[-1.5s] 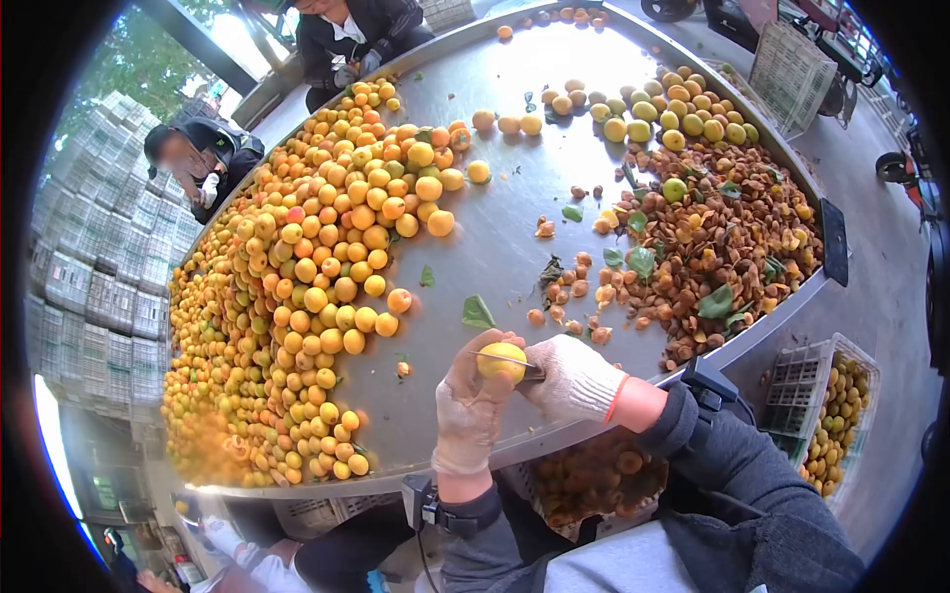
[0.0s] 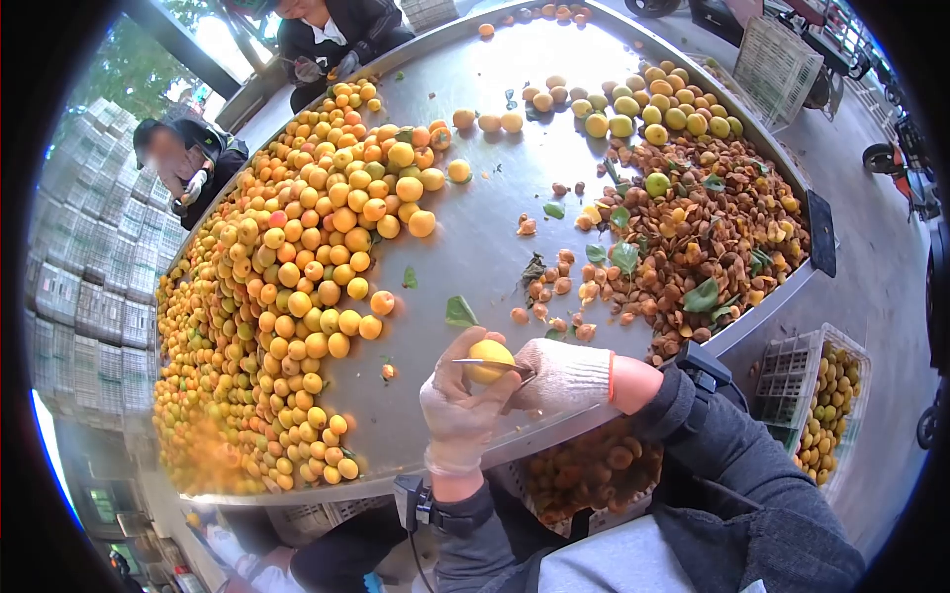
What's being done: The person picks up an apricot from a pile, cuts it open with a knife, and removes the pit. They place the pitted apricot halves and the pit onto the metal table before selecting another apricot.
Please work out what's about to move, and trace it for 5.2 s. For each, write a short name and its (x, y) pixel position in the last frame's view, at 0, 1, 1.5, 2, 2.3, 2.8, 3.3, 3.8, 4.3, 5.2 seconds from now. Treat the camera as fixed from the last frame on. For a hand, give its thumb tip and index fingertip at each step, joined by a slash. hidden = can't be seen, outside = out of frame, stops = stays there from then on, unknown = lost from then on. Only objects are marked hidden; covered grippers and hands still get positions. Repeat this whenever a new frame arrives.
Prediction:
curved knife with red handle end: (520, 371) (522, 357) (547, 316) (570, 360) (637, 262) (530, 335) (630, 275) (609, 264) (613, 260) (501, 360)
yellow apricot: (488, 362) (497, 352) (517, 344) (463, 364) (516, 372) (501, 345) (533, 371) (534, 372) (521, 373) (496, 369)
left hand: (521, 373)/(485, 334) (522, 360)/(482, 334) (528, 351)/(505, 317) (420, 356)/(463, 323) (482, 347)/(522, 338) (476, 338)/(512, 316) (507, 344)/(536, 345) (511, 347)/(532, 352) (489, 345)/(520, 337) (471, 336)/(475, 326)
right hand: (508, 399)/(506, 406) (519, 391)/(513, 399) (525, 354)/(521, 326) (561, 384)/(534, 369) (580, 277)/(566, 257) (514, 350)/(509, 330) (560, 278)/(558, 258) (563, 263)/(555, 249) (564, 261)/(566, 241) (507, 366)/(494, 348)

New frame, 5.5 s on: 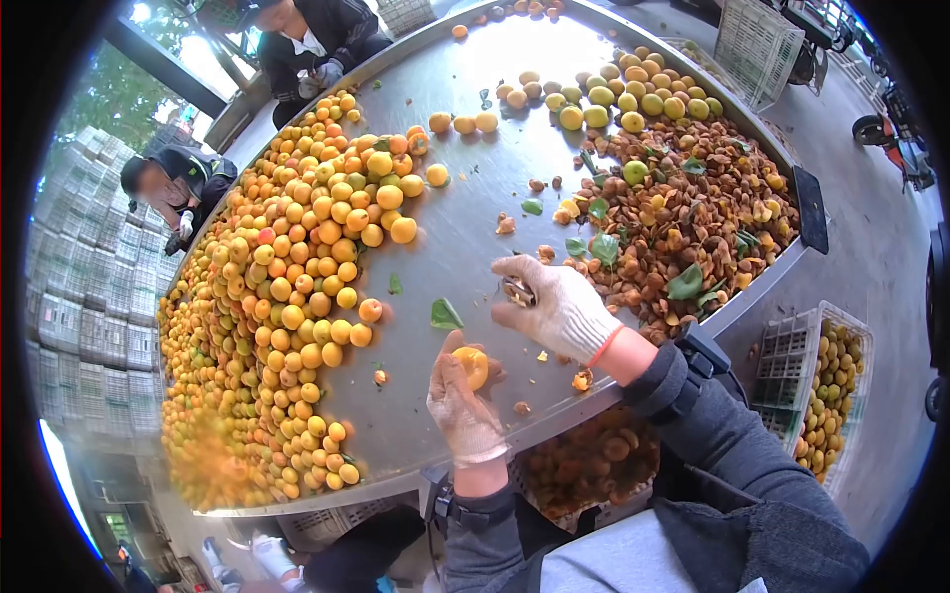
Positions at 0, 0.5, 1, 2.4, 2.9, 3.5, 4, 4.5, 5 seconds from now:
curved knife with red handle end: (518, 291) (562, 263) (531, 288) (499, 362) (496, 366) (503, 362) (496, 357) (533, 296) (612, 264)
yellow-orange apricot: (361, 335) (361, 335) (382, 340) (468, 352) (472, 357) (471, 352) (473, 350) (438, 350) (509, 369)
left hand: (443, 353)/(458, 336) (440, 368)/(432, 353) (393, 345)/(373, 329) (483, 357)/(450, 332) (499, 362)/(458, 336) (497, 367)/(459, 328) (505, 356)/(467, 324) (438, 356)/(426, 319) (478, 338)/(508, 326)
right hand: (505, 308)/(507, 286) (528, 282)/(522, 272) (506, 311)/(499, 294) (491, 374)/(474, 358) (495, 380)/(475, 360) (497, 374)/(476, 356) (495, 370)/(491, 366) (522, 344)/(510, 348) (552, 277)/(539, 262)

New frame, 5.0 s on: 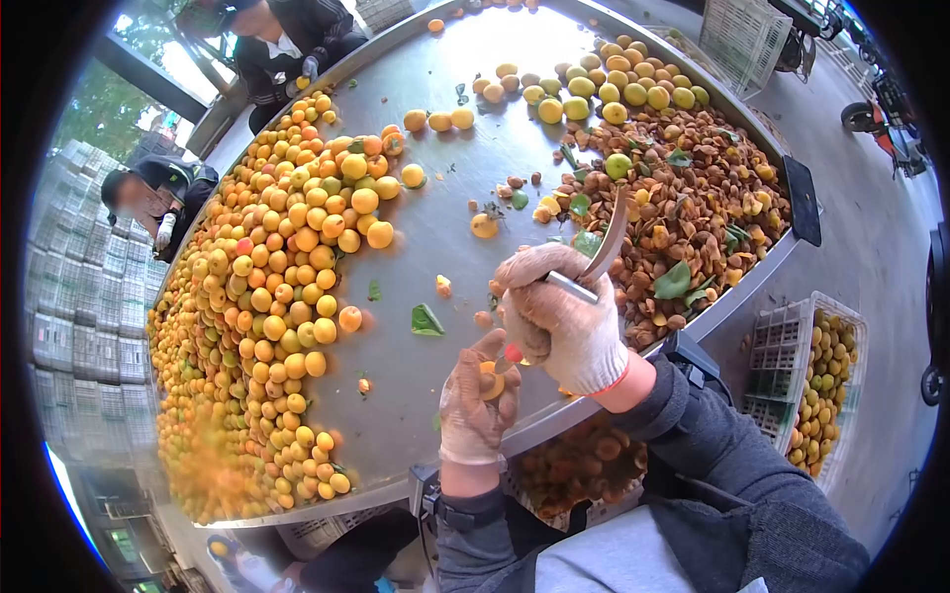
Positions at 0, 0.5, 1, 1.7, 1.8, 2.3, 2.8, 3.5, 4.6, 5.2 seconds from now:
curved knife with red handle end: (591, 274) (519, 269) (513, 315) (616, 192) (618, 190) (508, 314) (554, 255) (493, 314) (467, 368) (484, 372)
yellow-orange apricot: (488, 381) (487, 369) (485, 357) hidden hidden hidden hidden hidden hidden hidden
reddish-orange apricot: (350, 319) (350, 319) (350, 319) (350, 319) (350, 319) (350, 319) (350, 319) (382, 343) (438, 362) (427, 363)
left hand: (455, 350)/(487, 334) (482, 352)/(515, 371) (460, 343)/(475, 322) (494, 222)/(477, 207) (491, 228)/(471, 224) (467, 311)/(486, 303) (406, 363)/(383, 341) (389, 352)/(374, 326) (459, 370)/(420, 333) (454, 376)/(420, 334)
right hand: (526, 290)/(511, 276) (473, 305)/(455, 298) (498, 324)/(483, 318) (597, 203)/(589, 187) (595, 201)/(586, 186) (503, 322)/(494, 305) (519, 277)/(517, 270) (475, 338)/(472, 329) (475, 373)/(462, 367) (491, 407)/(486, 406)

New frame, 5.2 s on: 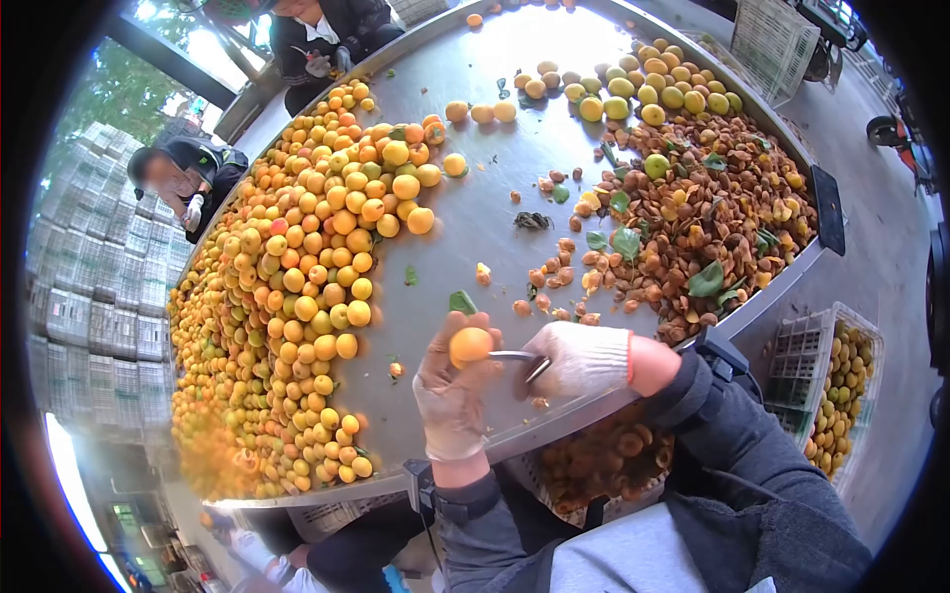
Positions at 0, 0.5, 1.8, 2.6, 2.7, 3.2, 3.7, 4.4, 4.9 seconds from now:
curved knife with red handle end: (525, 357) (546, 301) (600, 250) (538, 289) (545, 286) (586, 268) (613, 265) (547, 280) (509, 368)
reddish-orange apricot: (471, 345) (502, 346) (527, 354) (495, 352) (486, 349) (542, 390) (580, 463) hidden hidden
golden apricot: (346, 345) (346, 345) (346, 345) (346, 345) (346, 345) (346, 345) (346, 345) (365, 333) (446, 348)
left hand: (498, 359)/(465, 316) (507, 350)/(491, 323) (489, 334)/(510, 323) (465, 338)/(488, 320) (455, 335)/(480, 317) (553, 396)/(532, 380) (604, 478)/(588, 427) (364, 326)/(364, 324) (424, 359)/(445, 325)
right hand: (531, 392)/(526, 392) (516, 338)/(515, 331) (554, 246)/(547, 227) (530, 308)/(527, 294) (516, 345)/(506, 329) (548, 285)/(544, 283) (580, 290)/(573, 288) (521, 308)/(508, 300) (511, 383)/(499, 374)

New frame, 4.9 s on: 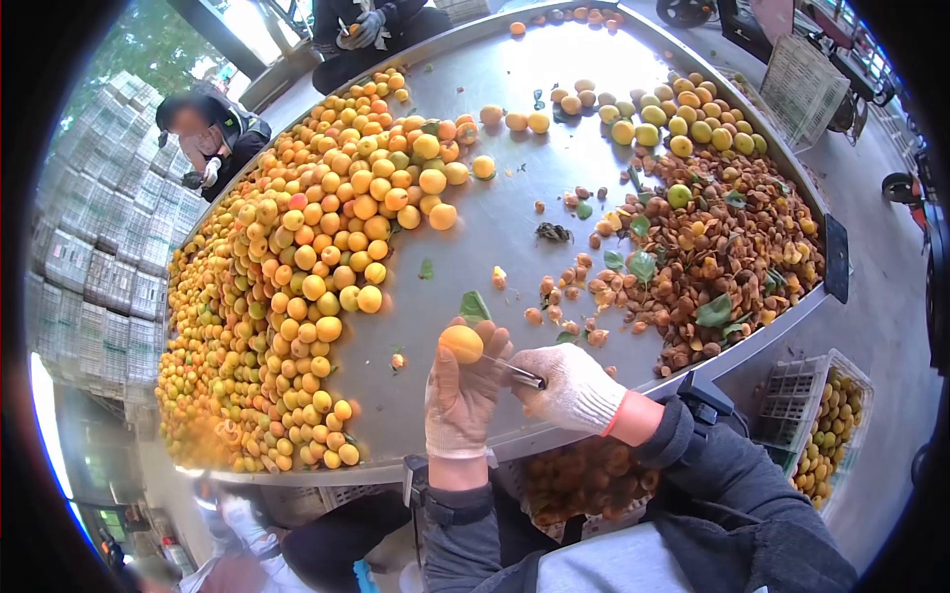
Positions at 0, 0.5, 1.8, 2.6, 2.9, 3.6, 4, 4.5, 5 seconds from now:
curved knife with red handle end: (520, 372) (520, 368) (523, 367) (527, 368) (525, 360) (530, 361) (530, 357) (545, 339) (557, 323)
golden apricot: (460, 344) (482, 349) (487, 356) (493, 350) (496, 346) (499, 343) (508, 345) (517, 343) (500, 342)
left hand: (437, 351)/(461, 321) (477, 356)/(478, 328) (504, 359)/(486, 324) (521, 360)/(490, 328) (522, 356)/(497, 321) (500, 350)/(493, 318) (539, 357)/(505, 322) (540, 356)/(508, 322) (498, 356)/(480, 321)
right hand: (519, 386)/(508, 376) (511, 372)/(506, 368) (515, 375)/(502, 368) (517, 373)/(509, 368) (513, 387)/(507, 389) (525, 365)/(507, 349) (529, 363)/(517, 351) (533, 361)/(522, 354) (556, 355)/(547, 351)

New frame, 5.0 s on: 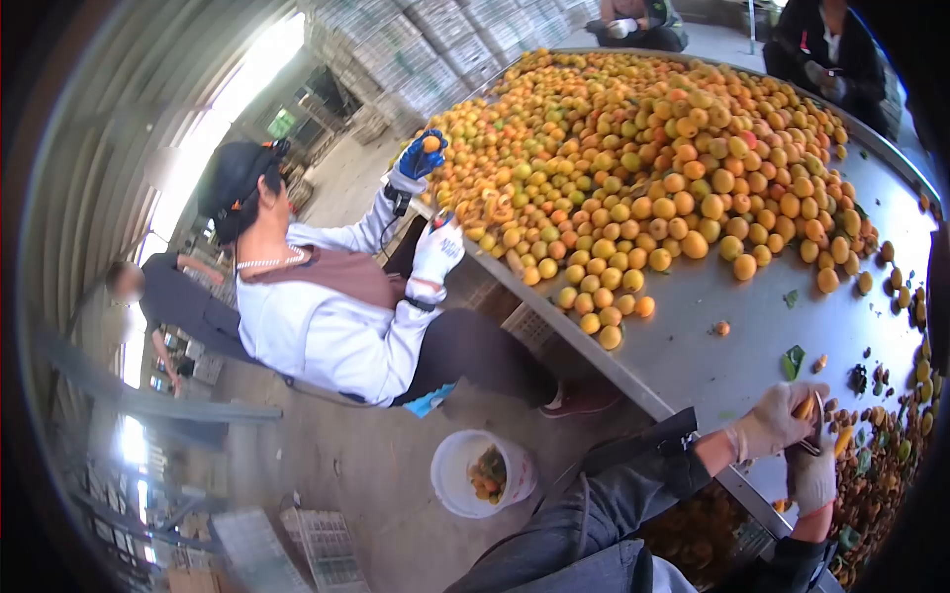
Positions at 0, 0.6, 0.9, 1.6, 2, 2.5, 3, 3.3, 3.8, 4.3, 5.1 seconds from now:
curved knife with red handle end: (816, 433) (846, 450) (839, 450) (825, 446) (823, 445) (819, 447) (807, 455) stops
golden apricot: (803, 406) (787, 397) (783, 393) hidden hidden (768, 398) (774, 404) stops
left hand: (808, 416)/(822, 385) (789, 411)/(796, 393) (790, 404)/(793, 391) (776, 382)/(774, 396) (775, 387)/(767, 405) (773, 416)/(774, 403) (774, 417)/(780, 401) (777, 417)/(784, 405) (776, 417)/(783, 406) (787, 401)/(782, 415) (790, 416)/(784, 403)
right hand: (795, 450)/(792, 440) (828, 447)/(826, 438) (824, 446)/(822, 437) (808, 444)/(807, 434) (810, 441)/(806, 434) (806, 442)/(802, 437) (795, 451)/(792, 447) stops

